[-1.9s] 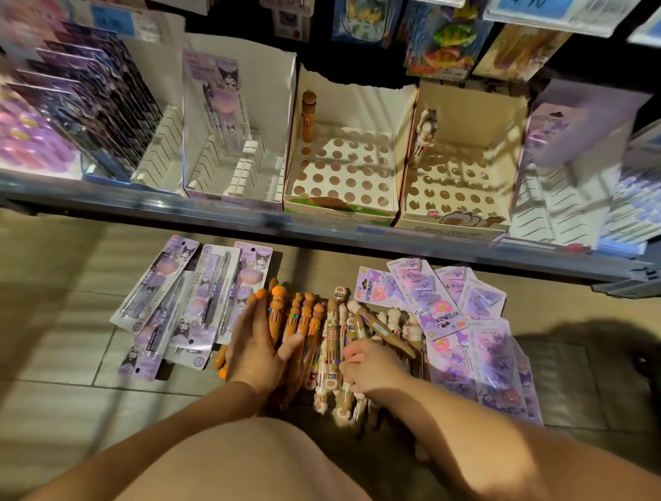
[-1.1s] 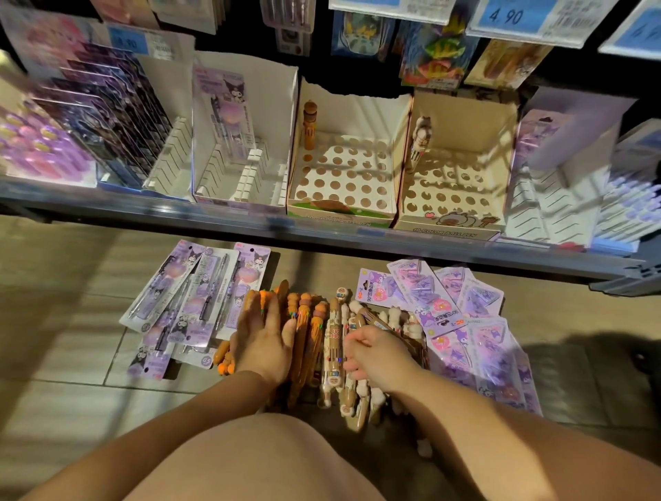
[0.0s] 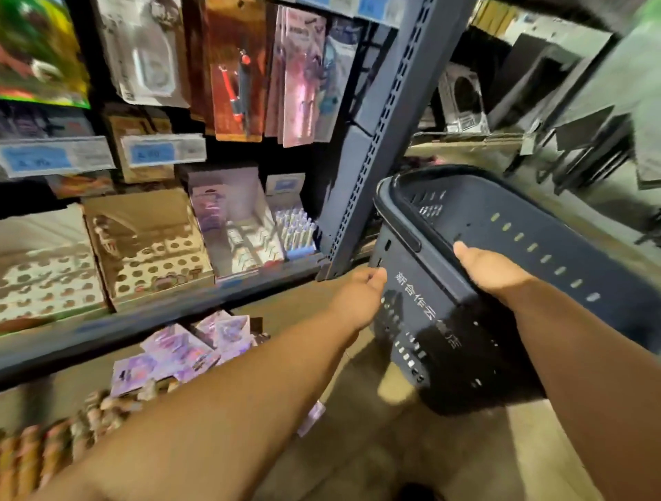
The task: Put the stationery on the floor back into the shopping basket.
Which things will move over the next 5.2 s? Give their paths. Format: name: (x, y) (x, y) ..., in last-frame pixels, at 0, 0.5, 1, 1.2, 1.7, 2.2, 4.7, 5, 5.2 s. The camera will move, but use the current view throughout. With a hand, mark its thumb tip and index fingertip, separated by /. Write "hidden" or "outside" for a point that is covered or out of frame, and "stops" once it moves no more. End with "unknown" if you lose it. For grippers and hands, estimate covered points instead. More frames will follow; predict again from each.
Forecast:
black plastic shopping basket: (506, 289) (475, 324) (420, 313) (407, 304) (398, 295) (398, 294) (393, 282) (387, 280) (385, 280)
bunch of purple carded pen packs with white backs: hidden (380, 301) (380, 301) (368, 312) (373, 313) (374, 319) (394, 292) (370, 294) (367, 296)
left hand: (383, 268)/(382, 277) (322, 285)/(311, 306) (268, 303)/(260, 308) (266, 306)/(261, 307) (264, 304)/(254, 310) (262, 306)/(255, 310) (279, 315)/(271, 314) (277, 311)/(270, 310) (274, 308)/(267, 312)
right hand: (460, 250)/(463, 250) (344, 340)/(341, 315) (368, 345)/(373, 341) (388, 336)/(398, 323) (391, 342)/(396, 343) (383, 347)/(387, 342) (400, 294)/(413, 285) (375, 317)/(379, 305) (365, 316)/(368, 303)

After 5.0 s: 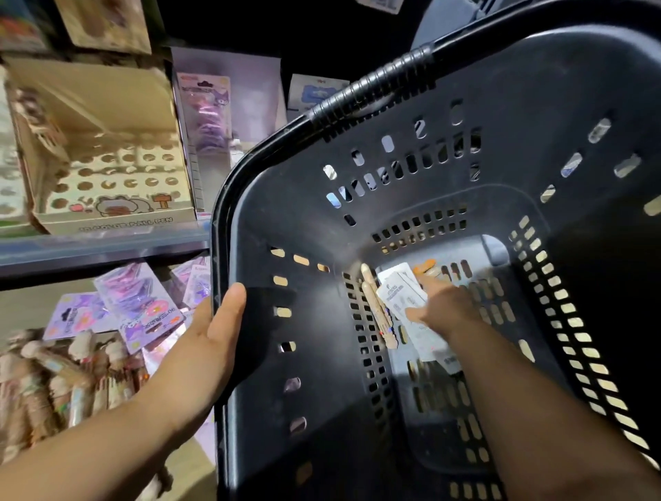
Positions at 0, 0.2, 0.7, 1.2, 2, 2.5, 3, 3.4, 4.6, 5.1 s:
black plastic shopping basket: (449, 274) (439, 269) (435, 261) (442, 269) (416, 305) (418, 295) (459, 274) (585, 290) hidden hidden
bunch of purple carded pen packs with white backs: (415, 313) (409, 314) (409, 340) (408, 349) (413, 352) (391, 327) (383, 332) (381, 330) outside outside
orange multicolor ballpoint pen: (421, 269) hidden hidden hidden hidden hidden hidden hidden (603, 138) outside
bunch of cream multicolor ballpoint pens: (378, 306) (378, 306) (374, 307) (375, 310) (368, 321) hidden hidden hidden hidden hidden
left hand: (233, 293)/(244, 279) (234, 284)/(241, 281) (231, 287)/(238, 282) (231, 286)/(240, 278) (229, 282)/(228, 281) (237, 285)/(238, 277) (235, 283)/(233, 274) (265, 272)/(264, 270) outside/(619, 134) outside
right hand: (407, 311)/(416, 295) (393, 306)/(401, 287) (398, 332)/(401, 299) (390, 355)/(404, 307) (400, 361)/(407, 328) (372, 328)/(376, 319) (370, 328)/(367, 331) (365, 321)/(353, 314) outside/(626, 175) unknown

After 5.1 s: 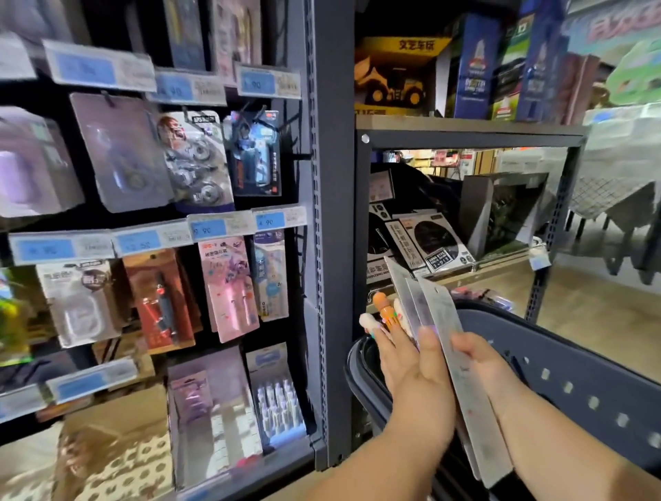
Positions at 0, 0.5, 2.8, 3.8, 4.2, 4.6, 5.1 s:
bunch of purple carded pen packs with white backs: (452, 372) outside outside outside outside outside outside
orange multicolor ballpoint pen: (390, 318) (191, 371) outside hidden hidden outside outside
bunch of cream multicolor ballpoint pens: (376, 331) (164, 385) outside outside outside outside outside
left hand: (432, 326)/(392, 307) (212, 371)/(233, 381) outside outside outside outside outside
right hand: (480, 341)/(417, 338) (244, 398)/(185, 434) outside outside outside outside outside

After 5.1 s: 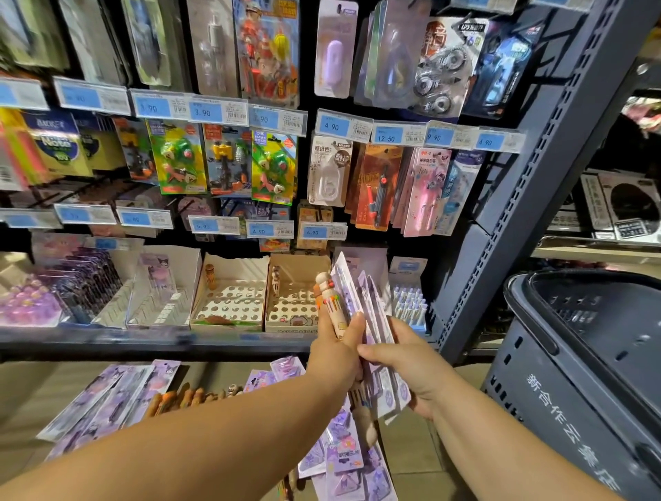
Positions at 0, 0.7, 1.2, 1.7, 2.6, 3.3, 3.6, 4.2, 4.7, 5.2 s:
bunch of purple carded pen packs with white backs: (372, 336) (343, 313) (208, 339) (127, 375) (120, 403) (111, 400) stops
orange multicolor ballpoint pen: (322, 305) hidden hidden hidden (57, 392) (112, 373) (136, 365) (136, 357) (150, 352) (185, 355)
bunch of cream multicolor ballpoint pens: (335, 312) (300, 315) (118, 356) (74, 402) (64, 418) (87, 403) (149, 365) (150, 356) (166, 363) (204, 373)
left hand: (358, 313)/(344, 302) (329, 311)/(319, 290) (139, 342)/(127, 341) (95, 388)/(82, 397) (72, 412)/(68, 381) (97, 390)/(90, 388) (161, 354)/(158, 360) (139, 339)/(162, 358) (155, 346)/(175, 346) (190, 345)/(204, 343)
right hand: (354, 353)/(357, 320) (329, 336)/(340, 316) (216, 359)/(211, 349) (126, 391)/(132, 387) (128, 414)/(151, 397) (124, 379)/(122, 382) (147, 380)/(149, 377) (141, 344)/(143, 351) (149, 369)/(152, 365) (193, 378)/(196, 374)

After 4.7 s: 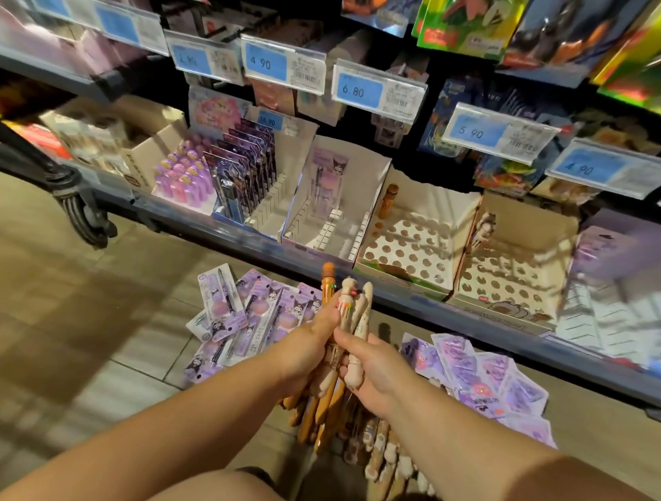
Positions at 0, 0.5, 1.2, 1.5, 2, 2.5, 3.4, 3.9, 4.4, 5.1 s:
orange multicolor ballpoint pen: (327, 305) (367, 321) (328, 359) (328, 365) (328, 368) (325, 376) stops
bunch of cream multicolor ballpoint pens: (351, 333) (387, 353) (409, 405) (397, 396) (395, 400) (405, 399) stops
purple corner clip pack: (465, 374) (465, 374) (465, 374) (465, 374) (465, 374) (465, 374) (465, 374) (472, 373) (436, 392) (418, 398)
purple corner clip pack: (422, 357) (422, 357) (422, 357) (422, 357) (422, 357) (422, 357) (422, 357) (422, 357) (450, 366) (460, 364)
left hand: (340, 303)/(357, 304) (380, 314)/(391, 311) (321, 367)/(312, 351) (328, 383)/(316, 373) (335, 379)/(324, 372) (339, 372)/(329, 368) (465, 389)/(442, 377) (470, 372)/(473, 397) (439, 396)/(433, 388) (421, 391)/(401, 371)
right hand: (329, 333)/(329, 323) (370, 352)/(370, 344) (396, 400)/(404, 394) (383, 403)/(403, 400) (391, 407)/(409, 397) (418, 409)/(424, 406) (500, 370)/(504, 375) (484, 375)/(478, 367) (471, 361)/(465, 345) (477, 374)/(480, 364)

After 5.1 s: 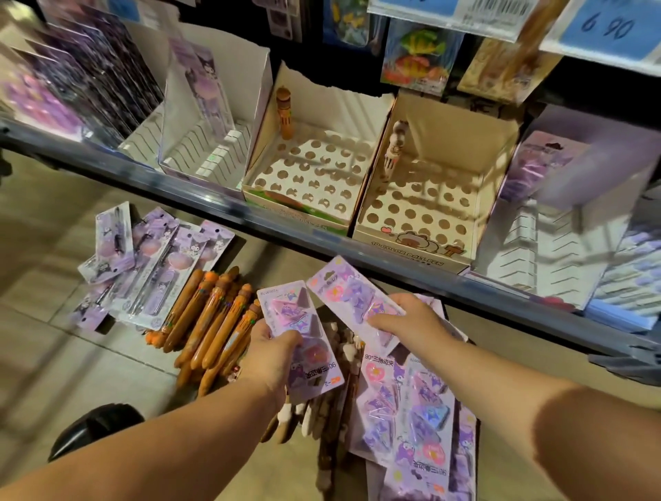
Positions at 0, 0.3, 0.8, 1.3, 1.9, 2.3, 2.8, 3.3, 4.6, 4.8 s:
purple corner clip pack: (299, 341) (314, 352) (348, 407) (351, 425) hidden hidden hidden hidden hidden hidden
purple corner clip pack: (356, 305) (348, 318) (329, 352) (339, 372) (344, 367) hidden hidden hidden hidden hidden
purple corner clip pack: (423, 424) (423, 424) (423, 430) (432, 426) (390, 402) (347, 394) (322, 391) (343, 390) (350, 384) (351, 386)
purple corner clip pack: (438, 338) (438, 338) (438, 338) (438, 338) (438, 338) (447, 337) (421, 346) (402, 366) (399, 346) (401, 336)
left hand: (302, 334)/(288, 313) (316, 313)/(322, 324) (355, 360)/(347, 346) (368, 386)/(358, 363) (392, 391)/(383, 367) (363, 402)/(366, 375) (337, 400)/(342, 373) (356, 414)/(370, 383) (367, 402)/(374, 377) (369, 406)/(373, 378)
right hand: (369, 315)/(377, 304) (354, 343)/(358, 326) (422, 363)/(446, 354) (424, 386)/(450, 374) (370, 346)/(393, 318) (419, 325)/(418, 321) (396, 390)/(401, 380) (407, 319)/(401, 323) (433, 337)/(456, 343) (411, 330)/(448, 329)

